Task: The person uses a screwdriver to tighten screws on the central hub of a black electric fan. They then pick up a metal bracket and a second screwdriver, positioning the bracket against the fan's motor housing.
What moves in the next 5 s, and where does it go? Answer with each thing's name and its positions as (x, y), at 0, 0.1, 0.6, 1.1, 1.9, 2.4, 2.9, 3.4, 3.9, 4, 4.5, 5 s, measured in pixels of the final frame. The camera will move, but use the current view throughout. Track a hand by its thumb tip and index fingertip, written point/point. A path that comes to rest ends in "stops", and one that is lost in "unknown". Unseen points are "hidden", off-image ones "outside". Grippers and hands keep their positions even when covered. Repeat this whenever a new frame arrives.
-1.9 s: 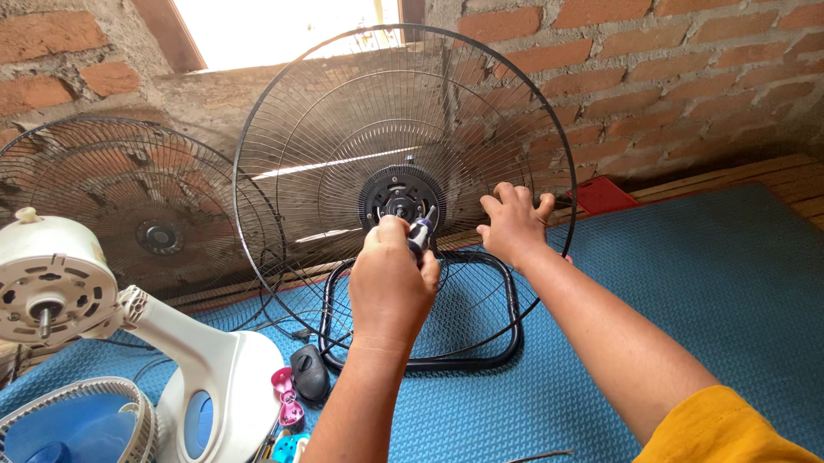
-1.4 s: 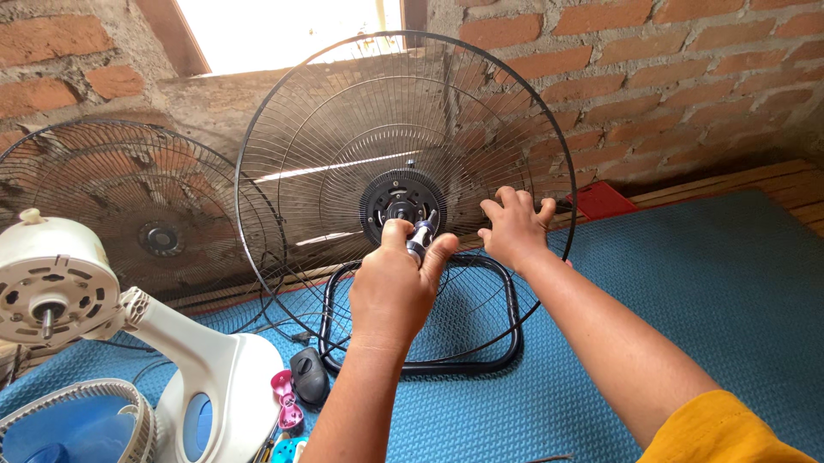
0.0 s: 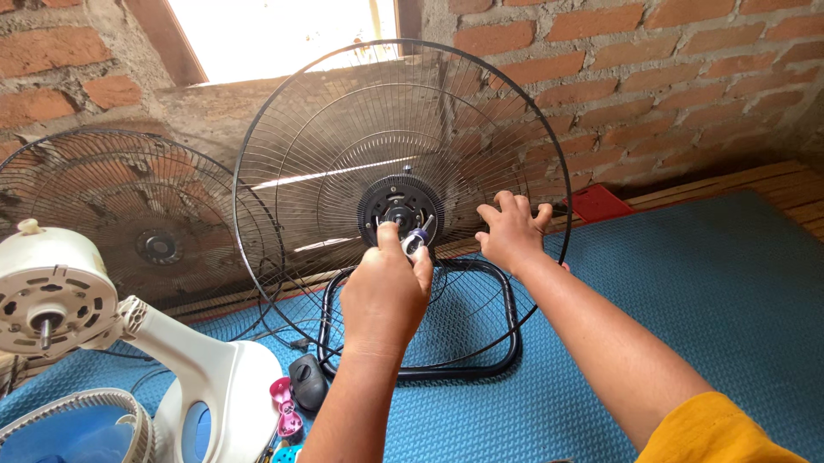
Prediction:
left hand: (420, 255)/(388, 231) (421, 255)/(388, 226) (407, 269)/(416, 241) (440, 251)/(379, 237) (418, 253)/(394, 214) (423, 239)/(388, 249) (423, 241)/(369, 218) (415, 260)/(387, 236) (424, 249)/(388, 242) (421, 249)/(402, 237) (424, 257)/(386, 244) (450, 266)/(410, 226)
right hand: (480, 237)/(481, 212) (480, 237)/(481, 211) (438, 247)/(429, 212) (424, 239)/(418, 234) (474, 234)/(473, 220) (472, 240)/(472, 224) (472, 242)/(472, 224) (424, 259)/(416, 213) (421, 248)/(410, 229) (420, 247)/(406, 229) (422, 249)/(410, 234) (424, 248)/(422, 233)

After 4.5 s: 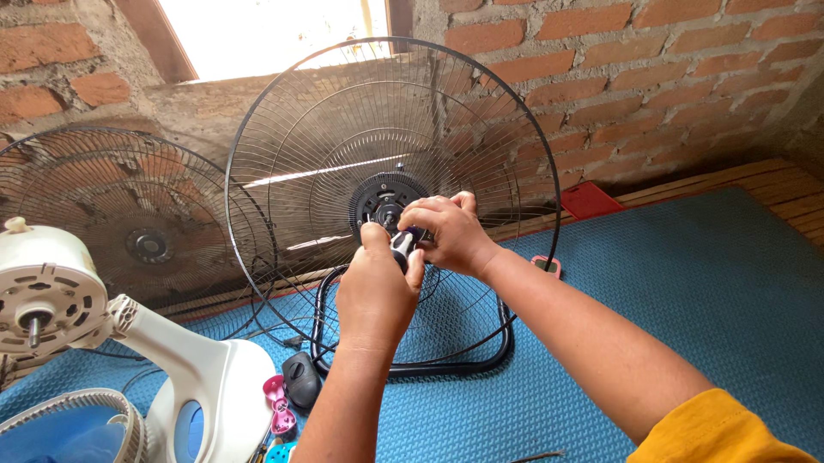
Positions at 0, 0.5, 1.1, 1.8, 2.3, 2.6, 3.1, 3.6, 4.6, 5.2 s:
left hand: (418, 255)/(381, 242) (444, 264)/(404, 223) (405, 249)/(397, 232) (413, 254)/(392, 237) (425, 255)/(387, 236) (408, 253)/(389, 227) (435, 260)/(412, 210) (416, 258)/(413, 237) (421, 259)/(408, 234) (424, 264)/(415, 244)
right hand: (416, 247)/(404, 232) (418, 246)/(416, 231) (418, 244)/(391, 223) (414, 245)/(394, 230) (414, 249)/(409, 230) (424, 250)/(403, 208) (413, 246)/(404, 223) (445, 239)/(443, 200) (496, 235)/(481, 208) (485, 233)/(486, 213)

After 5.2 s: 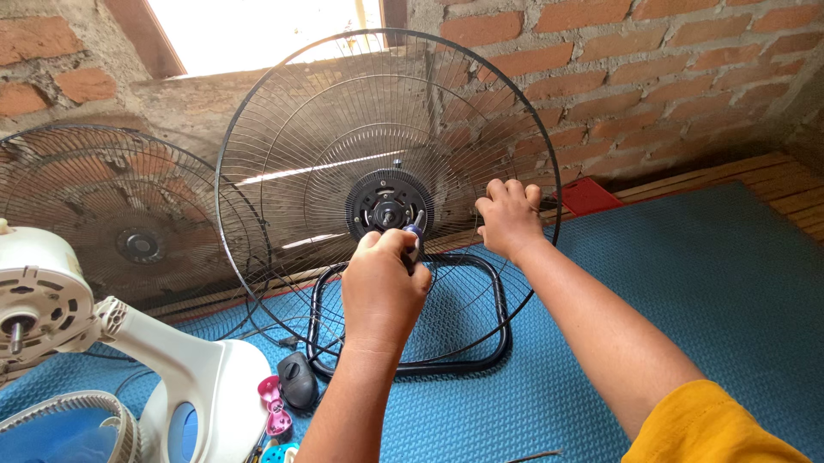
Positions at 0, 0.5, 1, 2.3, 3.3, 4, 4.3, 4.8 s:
left hand: (416, 265)/(408, 244) (415, 252)/(380, 243) (428, 250)/(385, 223) (409, 254)/(385, 233) (400, 253)/(404, 224) (414, 262)/(416, 227) (419, 238)/(379, 229) (421, 250)/(400, 212)

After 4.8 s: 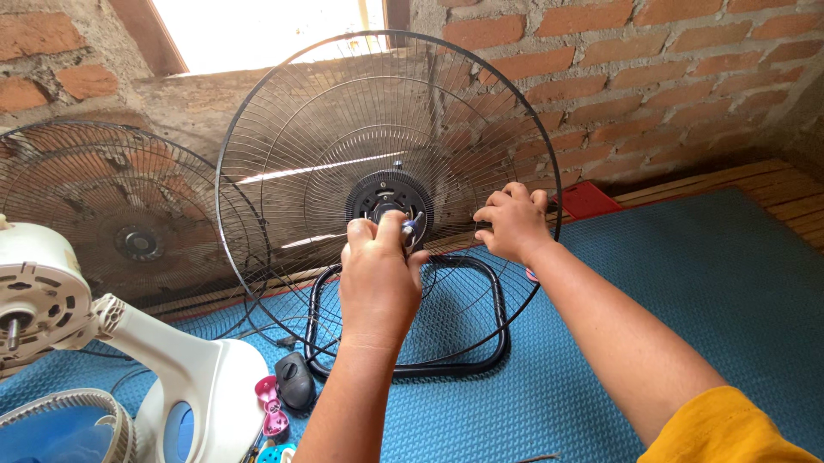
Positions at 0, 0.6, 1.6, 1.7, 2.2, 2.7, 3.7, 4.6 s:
left hand: (421, 253)/(400, 215) (396, 255)/(379, 221) (395, 261)/(411, 237) (396, 262)/(413, 237) (428, 249)/(393, 228) (400, 254)/(382, 231) (395, 257)/(386, 241) (423, 255)/(379, 229)
right hand: (479, 239)/(478, 221) (478, 238)/(477, 221) (445, 235)/(439, 206) (422, 253)/(406, 207) (392, 243)/(406, 227) (409, 244)/(384, 225) (406, 249)/(392, 241) (475, 239)/(472, 205)

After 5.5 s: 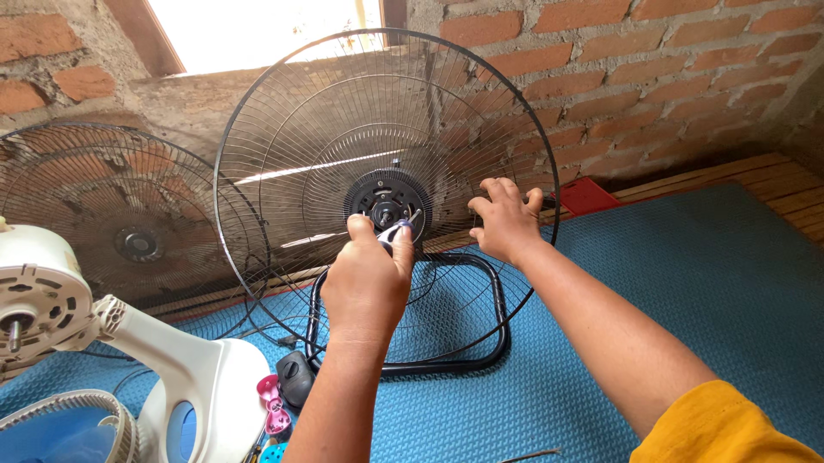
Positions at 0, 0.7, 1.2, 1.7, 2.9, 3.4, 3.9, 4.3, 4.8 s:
left hand: (405, 233)/(364, 232) (404, 241)/(361, 220) (399, 248)/(380, 213) (405, 250)/(375, 224) (401, 243)/(367, 219) (406, 240)/(365, 229) (404, 252)/(377, 216) (406, 235)/(381, 222) (409, 241)/(391, 219)

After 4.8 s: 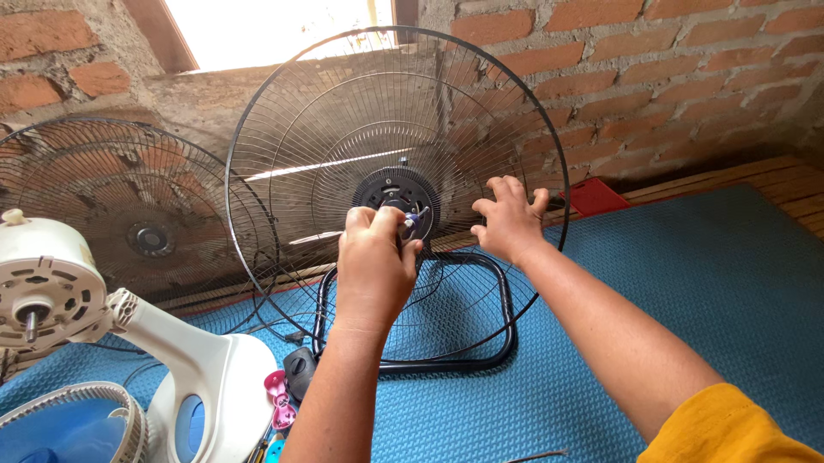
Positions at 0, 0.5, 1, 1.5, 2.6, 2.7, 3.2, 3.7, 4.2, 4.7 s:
left hand: (417, 238)/(399, 216) (406, 240)/(376, 217) (411, 225)/(370, 235) (405, 239)/(390, 211) (408, 249)/(382, 224) (397, 248)/(386, 223) (408, 229)/(369, 222) (395, 247)/(390, 217) (408, 244)/(389, 216) (407, 232)/(373, 231)
right hand: (475, 232)/(476, 214) (459, 251)/(453, 211) (459, 261)/(447, 208) (458, 261)/(446, 208) stops

